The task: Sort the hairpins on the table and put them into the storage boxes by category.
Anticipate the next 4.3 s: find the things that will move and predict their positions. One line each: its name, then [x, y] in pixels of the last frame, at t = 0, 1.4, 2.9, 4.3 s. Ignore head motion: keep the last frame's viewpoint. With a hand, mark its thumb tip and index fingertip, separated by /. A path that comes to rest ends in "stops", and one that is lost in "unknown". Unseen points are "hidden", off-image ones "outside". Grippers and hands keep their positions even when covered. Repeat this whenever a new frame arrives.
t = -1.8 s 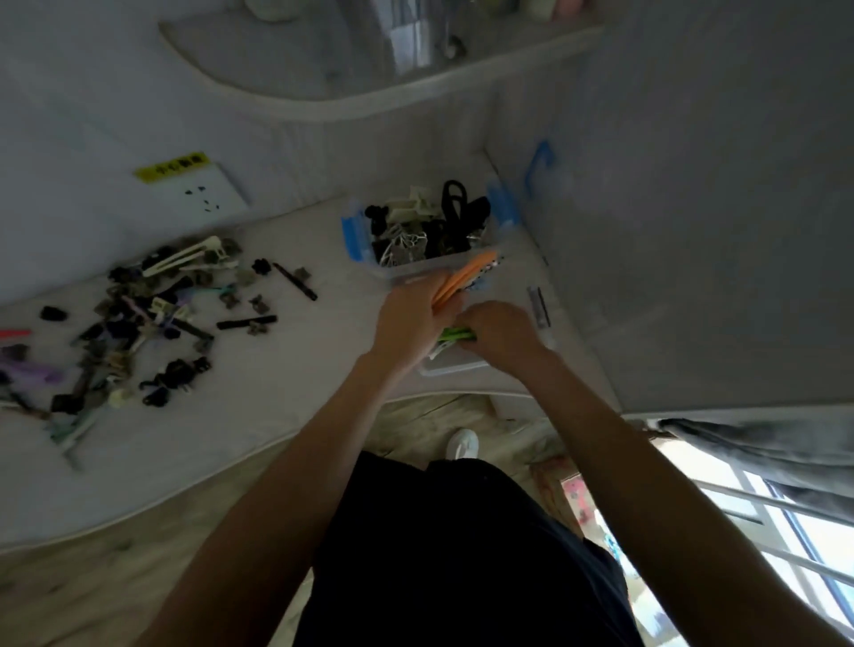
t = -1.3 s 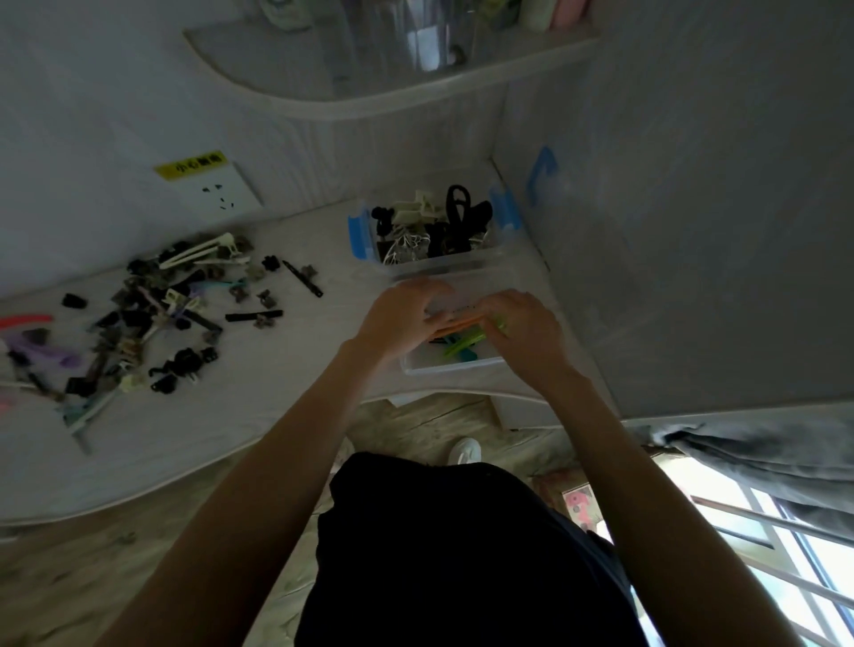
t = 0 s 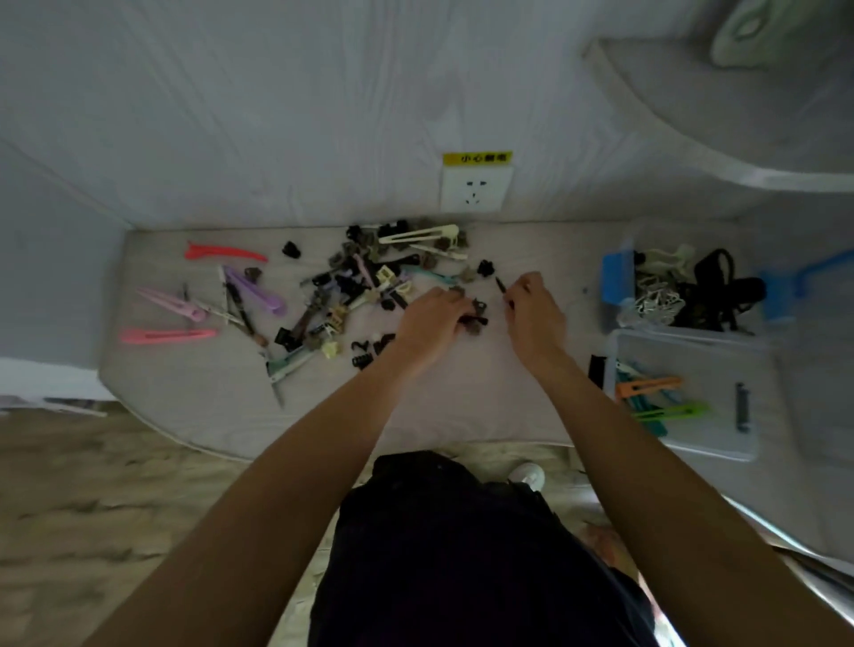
long cream hair clip: [420, 236] [406, 237] [459, 233] [488, 234]
black and lilac hairpin bunch: [472, 319] [358, 250] [390, 280] [406, 230]
left hand: [461, 316]/[471, 303] [356, 246]/[358, 239] [389, 280]/[381, 271] [402, 238]/[389, 239]
right hand: [514, 304]/[512, 295] [432, 228]/[431, 219] [461, 254]/[472, 246] [484, 248]/[494, 251]

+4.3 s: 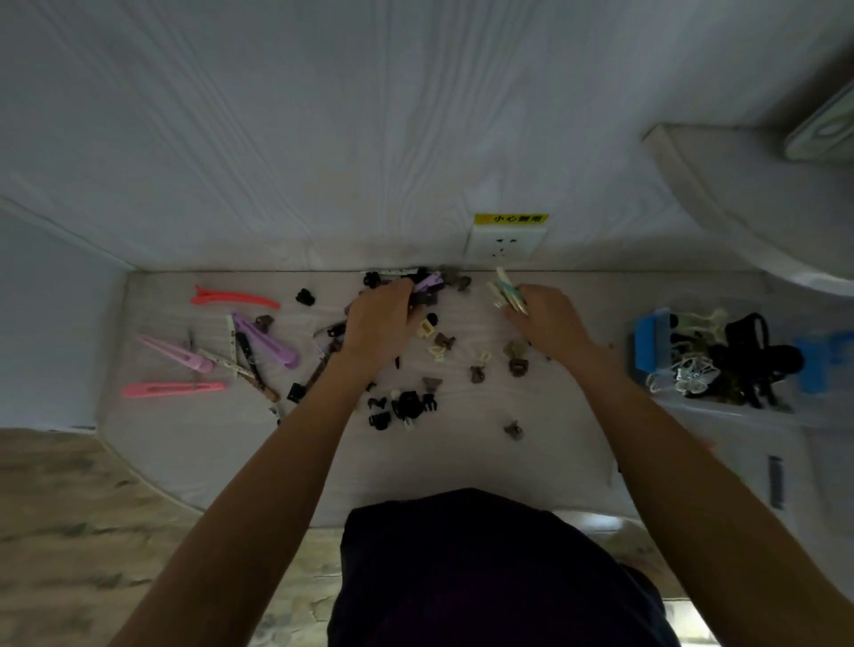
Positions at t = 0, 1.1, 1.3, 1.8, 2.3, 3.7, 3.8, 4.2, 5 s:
long cream hair clip: [510, 291] [737, 476] [739, 464] [714, 456] [690, 449] stops
black and lilac hairpin bunch: [426, 287] [702, 455] [687, 466] hidden hidden hidden hidden hidden hidden
mint and black hairpin bunch: [293, 420] [293, 420] [293, 420] [293, 420] [311, 418] [321, 390] [325, 387] [321, 387] [316, 401]
pink and black hairpin bunch: hidden [387, 336] [387, 336] [387, 336] [387, 336] [382, 328] [382, 327] [384, 333] [391, 315]
left hand: [422, 297]/[407, 295] [699, 460]/[695, 437] [682, 467]/[689, 435] [525, 426]/[527, 419] [309, 441]/[305, 413] [302, 413]/[299, 402] [310, 405]/[303, 396] [310, 399]/[304, 390] [311, 413]/[300, 418]
right hand: [505, 305]/[514, 307] [747, 500]/[741, 470] [747, 494]/[747, 459] [636, 448]/[637, 404] [399, 424]/[381, 410] [371, 318]/[385, 312] [377, 324]/[389, 316] [376, 310]/[387, 318] [375, 322]/[395, 324]

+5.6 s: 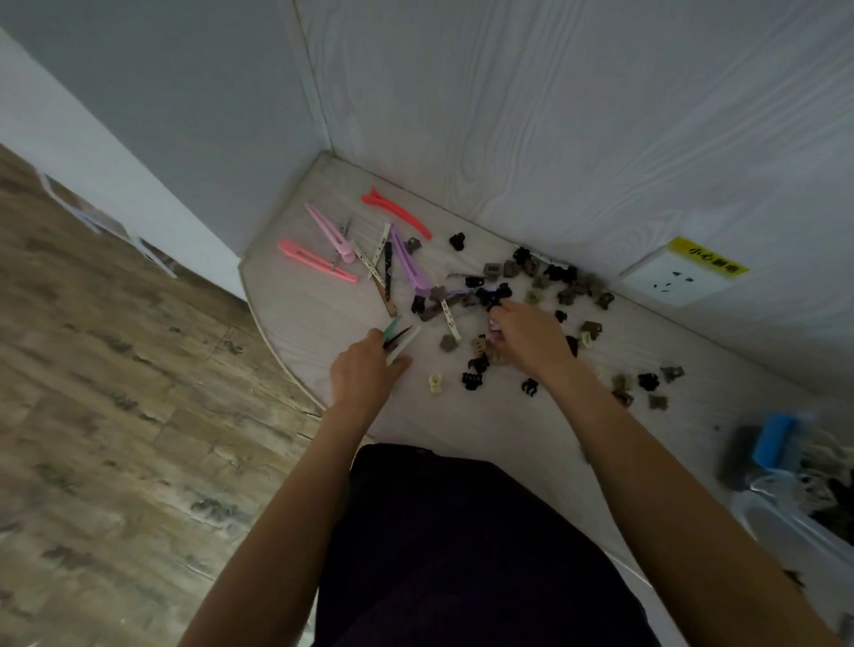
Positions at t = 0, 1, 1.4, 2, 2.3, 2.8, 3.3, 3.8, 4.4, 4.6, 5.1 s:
long purple hair clip: [408, 261] [408, 261] [408, 261] [408, 261] [408, 261] [408, 261] [408, 261] [408, 261] [438, 266] [442, 265] [390, 217]
long coral pink hair clip: [318, 261] [318, 261] [318, 261] [318, 261] [318, 261] [318, 261] [318, 261] [318, 261] [372, 288] [355, 244] [349, 251]
long pale pink hair clip: [331, 232] [331, 232] [331, 232] [331, 232] [331, 232] [331, 232] [331, 232] [331, 232] [331, 232] [353, 260] [358, 264]
mint and black hairpin bunch: [398, 337] [404, 264] [395, 260] [728, 460] [814, 578] [827, 622] [822, 622] hidden hidden hidden hidden
pink and black hairpin bunch: [494, 324] [473, 310] [493, 297] [808, 573] [746, 571] [802, 619] hidden hidden hidden hidden hidden
left hand: [408, 351]/[379, 348] [400, 283]/[382, 275] [395, 276]/[380, 295] [689, 458]/[653, 472] [773, 560]/[732, 541] [780, 589]/[793, 554] [483, 384]/[484, 370] [310, 296]/[321, 262] [346, 287]/[353, 283] [332, 245]/[339, 237] [329, 255]/[338, 249]
right hand: [493, 325]/[498, 323] [476, 312]/[487, 314] [486, 304]/[503, 325] [782, 570]/[801, 591] [748, 589]/[769, 547] [847, 639]/[841, 608] [632, 470]/[623, 447] [462, 316]/[452, 288] [455, 308]/[462, 295] [450, 280]/[458, 274] [401, 213]/[407, 200]

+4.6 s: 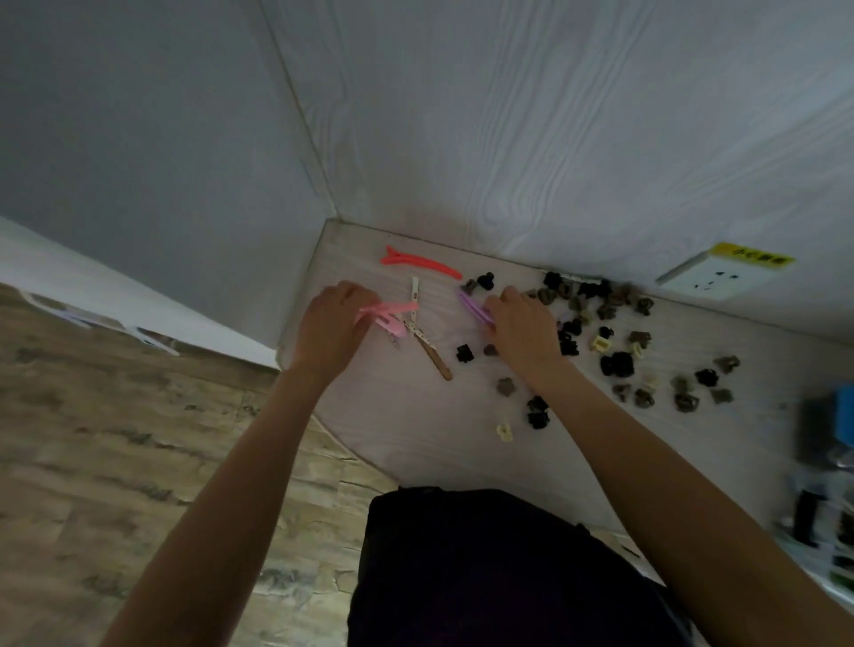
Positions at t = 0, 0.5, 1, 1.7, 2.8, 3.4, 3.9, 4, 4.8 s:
long red hair clip: [422, 261] [406, 257] [422, 279] [457, 270] [546, 310] [568, 330] [569, 326] [606, 327] outside
long purple hair clip: [475, 307] [410, 269] [421, 288] [457, 284] [541, 332] [565, 347] [566, 345] [594, 339] outside
long coral pink hair clip: [388, 308] [383, 317] [374, 298] [412, 342] [422, 351] [492, 327] [475, 316] [485, 310] outside
long pale pink hair clip: [387, 323] [392, 326] [384, 296] [425, 335] [424, 341] [494, 317] [481, 303] [486, 297] outside
left hand: [367, 317]/[371, 306] [367, 328]/[370, 317] [397, 317]/[367, 310] [405, 349]/[400, 339] [395, 363]/[394, 347] [460, 323]/[474, 303] [466, 322]/[460, 305] [478, 322]/[468, 311] outside/[842, 535]
right hand: [491, 323]/[496, 314] [426, 267]/[428, 252] [425, 294]/[437, 288] [448, 294]/[459, 302] [547, 335]/[554, 322] [566, 350]/[575, 343] [559, 341]/[570, 347] [579, 348]/[586, 355] outside

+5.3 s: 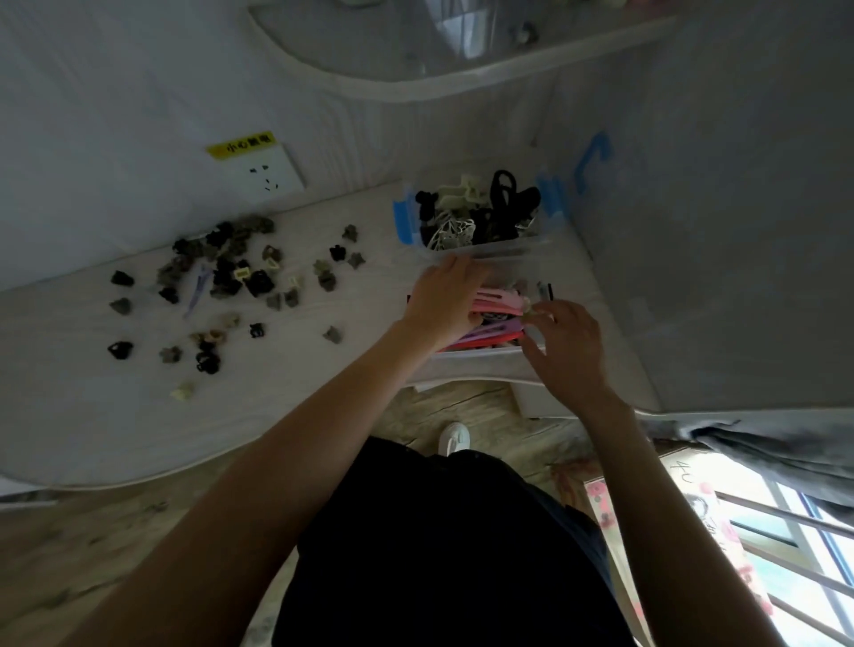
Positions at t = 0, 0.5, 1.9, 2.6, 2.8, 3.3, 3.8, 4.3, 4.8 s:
long coral pink hair clip: [496, 306] [468, 304] stops
long pale pink hair clip: [499, 295] [473, 287] stops
slim lilac hairpin: [199, 287] [199, 287] [177, 284] [257, 296] [286, 283] [421, 267] [466, 291] hidden hidden
left hand: [479, 311]/[487, 266] [232, 310]/[237, 300] [161, 290]/[164, 291] [234, 305]/[246, 306] [267, 293]/[278, 280] [400, 277]/[413, 261] [444, 316]/[442, 281] [368, 318]/[358, 291] [200, 356]/[156, 352]
right hand: [525, 336]/[526, 333] [348, 308]/[339, 298] [249, 266]/[248, 261] [345, 298]/[346, 298] [416, 308]/[416, 309] [479, 306]/[471, 295] [515, 313]/[504, 292] [425, 303]/[426, 279] [333, 260]/[354, 230]

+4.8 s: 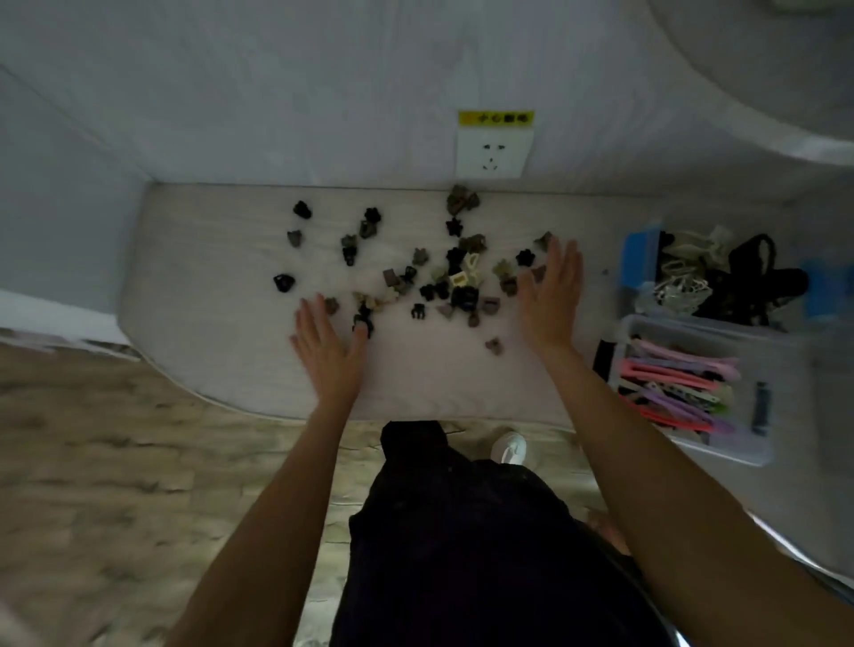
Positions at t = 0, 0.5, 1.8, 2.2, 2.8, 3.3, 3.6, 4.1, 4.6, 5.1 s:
handful of dark mini claw clips: hidden [409, 312] [412, 318] [407, 325] [413, 319] [566, 274] [716, 266] [712, 269] [717, 278] [717, 278]
pile of mini claw clips: [451, 277] [421, 282] [420, 270] [419, 264] [419, 264] [419, 264] [419, 264] [419, 264] [432, 266] [427, 281]
left hand: [363, 322]/[316, 297] [348, 285]/[339, 255] [408, 360]/[389, 297] [407, 338]/[401, 302] [407, 327]/[409, 302] [548, 288]/[554, 261] [699, 270]/[710, 248] [684, 255]/[691, 233] [428, 286]/[390, 244] [415, 311]/[400, 260]
right hand: [524, 268]/[554, 240] [444, 239]/[441, 233] [422, 362]/[445, 310] [406, 339]/[418, 310] [407, 338]/[415, 307] [544, 296]/[572, 263] [698, 290]/[727, 255] [745, 284]/[744, 260] [483, 314]/[497, 250] [435, 308]/[468, 280]

